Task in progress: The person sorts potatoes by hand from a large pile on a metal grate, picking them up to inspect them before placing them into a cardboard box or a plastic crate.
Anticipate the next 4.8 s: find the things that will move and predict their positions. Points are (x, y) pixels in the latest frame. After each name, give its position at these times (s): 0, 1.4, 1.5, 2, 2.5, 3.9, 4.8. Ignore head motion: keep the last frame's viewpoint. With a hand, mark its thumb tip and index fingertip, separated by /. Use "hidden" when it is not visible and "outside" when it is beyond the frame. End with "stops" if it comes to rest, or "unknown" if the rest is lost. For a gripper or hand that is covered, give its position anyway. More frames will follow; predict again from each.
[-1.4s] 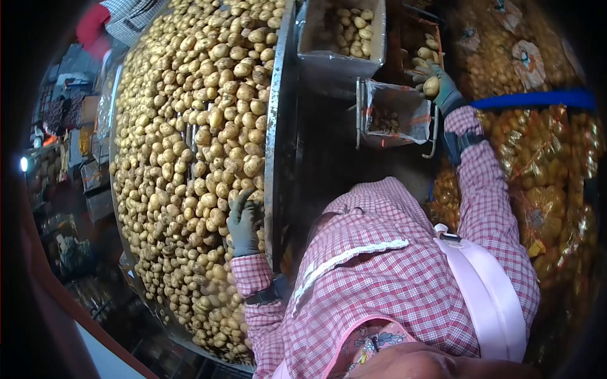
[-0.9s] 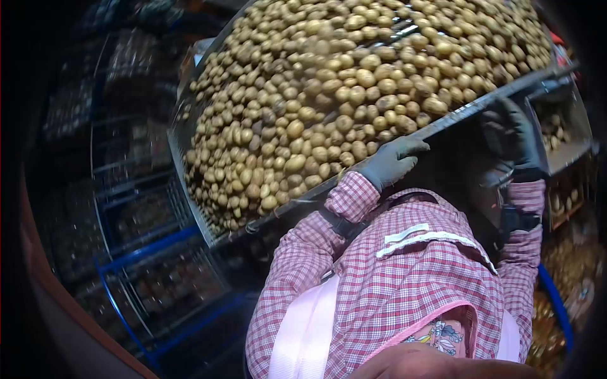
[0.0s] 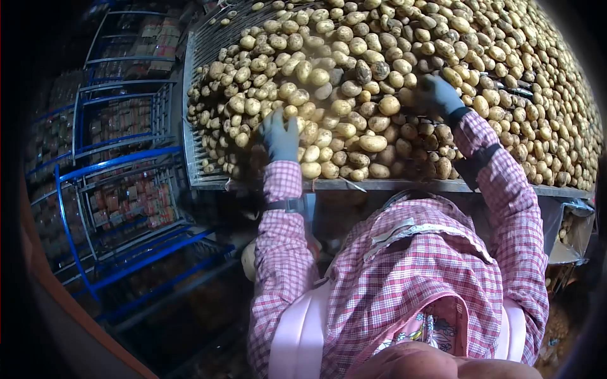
dirt-speckled potato: hidden (433, 127) (439, 131) (449, 138) (464, 136) (556, 272) hidden
left hand: (292, 117)/(284, 110) (439, 137)/(435, 111) (441, 137)/(439, 118) (450, 141)/(452, 128) (454, 141)/(457, 127) (483, 140)/(484, 134) (412, 109)/(401, 93)
right hand: (413, 96)/(419, 90) (431, 145)/(441, 113) (436, 150)/(444, 118) (449, 160)/(455, 127) (473, 147)/(460, 132) (565, 266)/(559, 257) (452, 120)/(439, 118)

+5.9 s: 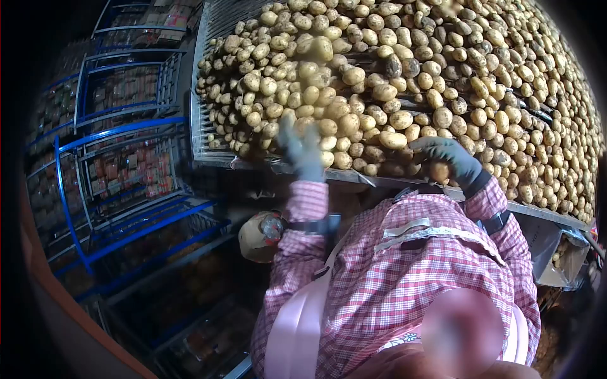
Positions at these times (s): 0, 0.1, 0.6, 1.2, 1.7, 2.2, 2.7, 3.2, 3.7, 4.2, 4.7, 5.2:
round golden potato: (439, 171) (429, 175) (448, 177) (446, 161) (441, 154) (452, 148) (462, 143) (498, 152) (533, 211) (548, 290) (534, 312) hidden
tan oval potato: hidden hidden hidden hidden hidden hidden (455, 115) (504, 126) (544, 189) (560, 286) (541, 313) hidden
yellow oval potato: hidden hidden hidden hidden hidden hidden (405, 13) (447, 42) (540, 186) (562, 273) hidden hidden
left hand: (317, 125)/(296, 114) (292, 139)/(270, 136) (400, 48)/(365, 37) (278, 63)/(258, 63) (353, 43)/(347, 37) (354, 60)/(350, 55) (403, 18)/(402, 7) (449, 29)/(462, 42) (549, 172)/(545, 174) (555, 233)/(546, 234) (547, 214)/(537, 213) (501, 175)/(502, 174)
right hand: (425, 154)/(413, 150) (415, 161)/(401, 156) (434, 169)/(422, 158) (436, 154)/(425, 138) (433, 132)/(419, 132) (449, 118)/(431, 114) (462, 119)/(454, 102) (520, 127)/(492, 111) (553, 192)/(546, 179) (559, 296)/(563, 279) (544, 318)/(543, 317) (550, 191)/(542, 176)

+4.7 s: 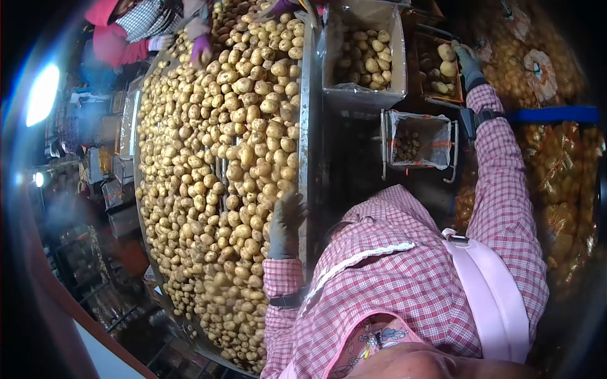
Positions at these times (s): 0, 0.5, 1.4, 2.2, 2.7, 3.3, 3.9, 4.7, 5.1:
long tan potato: hidden hidden hidden (260, 308) (244, 300) (297, 239) (446, 66) hidden hidden
pale spotted potato: hidden hidden hidden (230, 333) (229, 319) (294, 251) (441, 82) hidden hidden
left hand: (277, 202)/(293, 193) (269, 258)/(271, 249) (234, 309)/(224, 312) (233, 333)/(229, 334) (220, 331)/(219, 316) (268, 280)/(259, 265) (291, 263)/(284, 254) (268, 355)/(263, 360) (245, 345)/(242, 350)
right hand: (450, 42)/(450, 43) (252, 215)/(251, 217) (246, 306)/(243, 298) (248, 312)/(253, 310) (232, 303)/(236, 303) (296, 232)/(284, 245) (460, 75)/(453, 83) (323, 272)/(326, 279) (313, 299)/(316, 304)

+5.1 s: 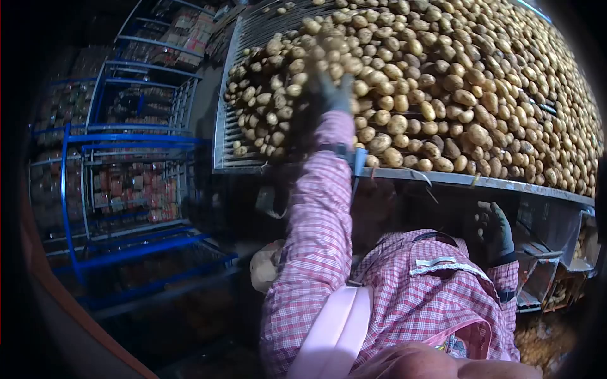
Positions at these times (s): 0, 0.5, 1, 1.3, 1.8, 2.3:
round tan potato: hidden hidden (412, 134) (414, 140) (417, 143) (451, 165)
blemished yellow potato: hidden hidden (393, 123) (393, 123) (404, 131) (438, 147)
left hand: (353, 76)/(325, 69) (311, 84)/(301, 71) (295, 75)/(287, 68) (295, 74)/(288, 71) (330, 100)/(322, 89) (353, 97)/(344, 92)
right hand: (495, 203)/(482, 204) (461, 177)/(444, 186) (414, 115)/(404, 120) (409, 120)/(397, 121) (414, 117)/(397, 120) (439, 155)/(437, 138)

